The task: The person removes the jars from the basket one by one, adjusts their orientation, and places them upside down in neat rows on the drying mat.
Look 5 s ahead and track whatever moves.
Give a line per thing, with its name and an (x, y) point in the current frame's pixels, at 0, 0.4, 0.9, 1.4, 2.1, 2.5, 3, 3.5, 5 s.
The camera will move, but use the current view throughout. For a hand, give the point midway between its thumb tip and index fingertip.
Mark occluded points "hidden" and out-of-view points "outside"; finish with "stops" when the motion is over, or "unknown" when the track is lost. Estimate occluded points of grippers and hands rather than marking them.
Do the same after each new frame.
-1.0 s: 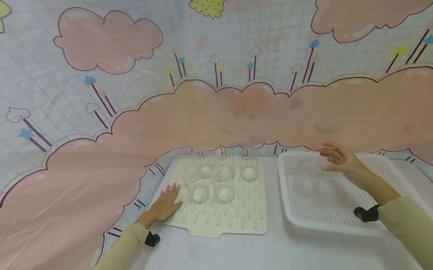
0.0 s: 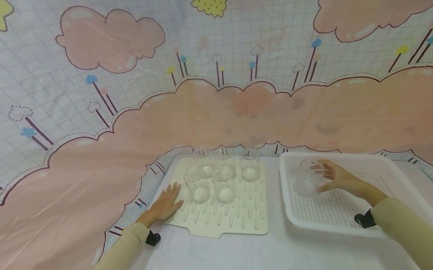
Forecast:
clear plastic jar: (309, 177) (309, 177) (309, 178) (309, 178) (313, 176) (322, 173) (331, 170) (338, 164) (309, 171)
left hand: (177, 193) (177, 193) (177, 193) (177, 193) (177, 192) (174, 186) (167, 169) (179, 154) (263, 167)
right hand: (310, 175) (304, 176) (301, 178) (299, 178) (305, 175) (312, 172) (322, 168) (326, 161) (299, 176)

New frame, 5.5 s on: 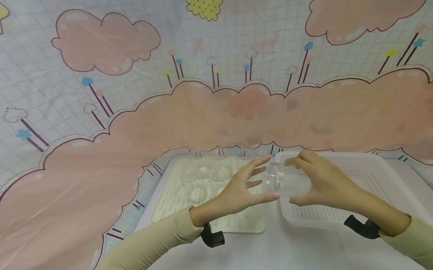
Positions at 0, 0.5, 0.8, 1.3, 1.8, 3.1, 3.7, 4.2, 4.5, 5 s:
clear plastic jar: (289, 180) (281, 188) (280, 189) (283, 183) (280, 175) (279, 171) stops
left hand: (270, 175) (271, 186) (269, 187) (264, 182) (261, 176) (260, 173) (253, 174) (229, 167) (214, 164) (191, 165)
right hand: (282, 183) (276, 191) (274, 191) (276, 178) (298, 161) (286, 163) (287, 162) (289, 161) (288, 159) (284, 159)

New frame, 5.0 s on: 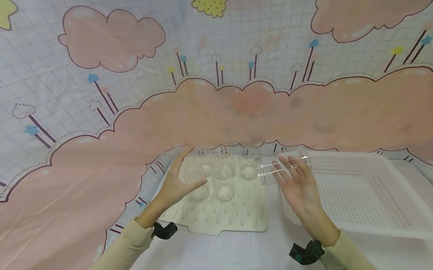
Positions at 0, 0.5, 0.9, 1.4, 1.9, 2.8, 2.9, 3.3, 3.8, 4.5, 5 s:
clear plastic jar: (285, 167) (281, 166) (276, 166) (269, 166) (262, 171) (254, 181) (253, 182) (250, 183) stops
left hand: (195, 163) (183, 173) (183, 184) (183, 188) (182, 192) unknown
right hand: (288, 157) (284, 155) (280, 152) (274, 154) (266, 156) (248, 168) (247, 169) (244, 173) (243, 175) stops

